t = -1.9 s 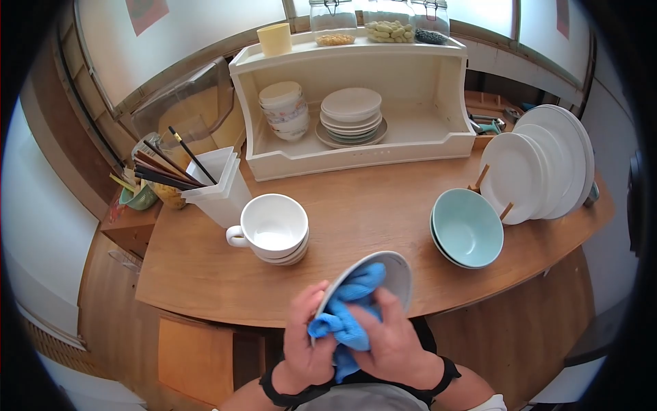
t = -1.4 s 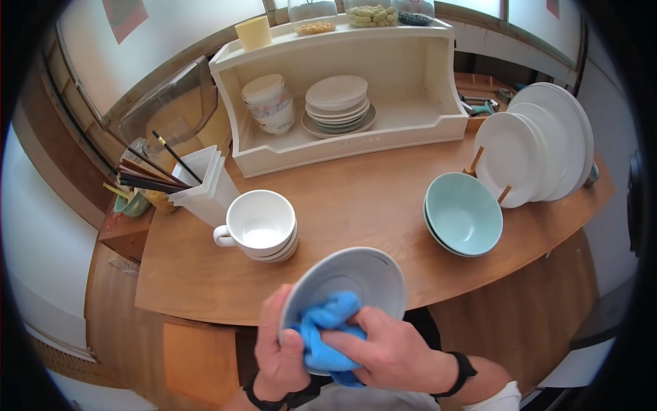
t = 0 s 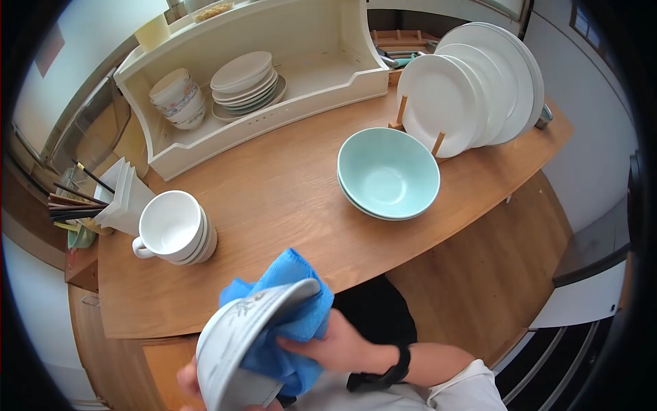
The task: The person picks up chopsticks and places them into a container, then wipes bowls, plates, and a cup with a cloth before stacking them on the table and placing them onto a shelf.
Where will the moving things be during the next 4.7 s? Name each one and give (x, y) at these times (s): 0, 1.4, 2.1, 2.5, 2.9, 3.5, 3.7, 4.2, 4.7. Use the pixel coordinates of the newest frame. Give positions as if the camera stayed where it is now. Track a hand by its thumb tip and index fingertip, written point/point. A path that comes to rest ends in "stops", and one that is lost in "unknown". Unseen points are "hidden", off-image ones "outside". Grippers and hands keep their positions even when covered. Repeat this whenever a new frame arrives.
white bowl with blue-patterned rim: (246, 344) (281, 239) (279, 233) (283, 228) (308, 268) stops
blue cloth: (285, 324) (483, 251) (468, 173) (468, 175) (461, 184) (462, 196) (467, 189) (371, 180) (345, 173)
stack of mint green bowls: (388, 175) (388, 175) (388, 175) (388, 175) (388, 175) (393, 171) (391, 180) (266, 249) (262, 208)
left hand: (267, 397)/(203, 327) (243, 267)/(249, 258) (246, 253)/(253, 253) (251, 258)/(253, 254) (325, 327)/(310, 284) (390, 196)/(397, 206) (378, 220)/(390, 223) (240, 300)/(265, 293) (226, 242)/(245, 246)
right hand: (284, 339)/(278, 309) (512, 271)/(512, 239) (468, 197)/(476, 172) (478, 198)/(481, 168) (474, 212)/(469, 182) (473, 235)/(466, 203) (472, 234)/(466, 204) (397, 213)/(387, 181) (311, 179)/(299, 154)

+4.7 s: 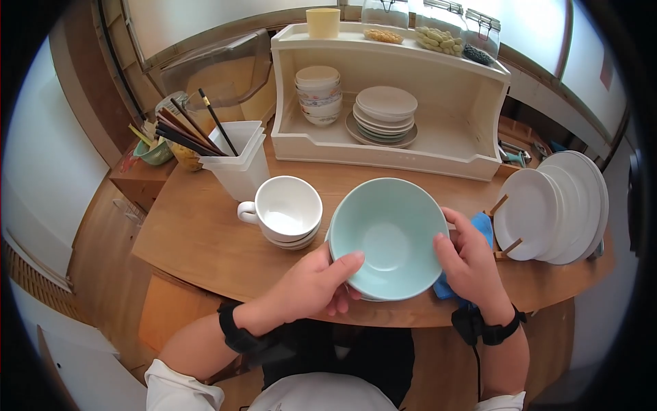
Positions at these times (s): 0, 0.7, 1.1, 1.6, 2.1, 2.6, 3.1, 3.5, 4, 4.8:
stack of mint green bowls: (388, 239) (378, 245) (374, 243) (373, 244) (365, 248) stops
white cup nested in small bowls: (288, 211) (288, 211) (288, 211) (288, 211) (288, 211) (288, 210) (287, 182) (382, 226) (381, 235) (382, 235)
left hand: (360, 255)/(361, 262) (342, 260)/(343, 260) (339, 266)/(333, 244) (337, 265)/(327, 237) (236, 238)/(235, 217) (257, 223)/(264, 210) (249, 202)/(259, 185) (360, 218)/(358, 214) (362, 220)/(356, 222) (355, 222)/(347, 209)
right hand: (436, 238)/(433, 213) (423, 243)/(420, 224) (417, 241)/(415, 223) (417, 241)/(416, 225) (354, 183)/(363, 164) (304, 191)/(319, 197) (316, 165)/(328, 173) (411, 209)/(425, 217) (410, 221)/(421, 229) (415, 222)/(423, 228)

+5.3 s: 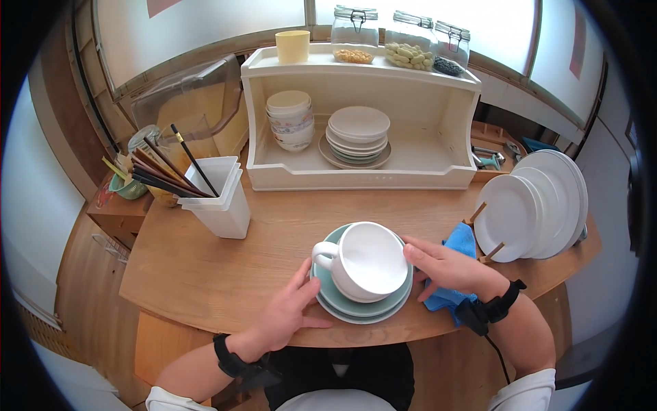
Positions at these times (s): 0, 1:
white bowl with blue-patterned rim: (361, 320) (432, 176)
stack of mint green bowls: (361, 293) (438, 150)
white cup nested in small bowls: (368, 262) (439, 126)
left hand: (318, 279)/(318, 263) (412, 134)/(410, 127)
right hand: (406, 249)/(400, 243) (464, 119)/(454, 137)

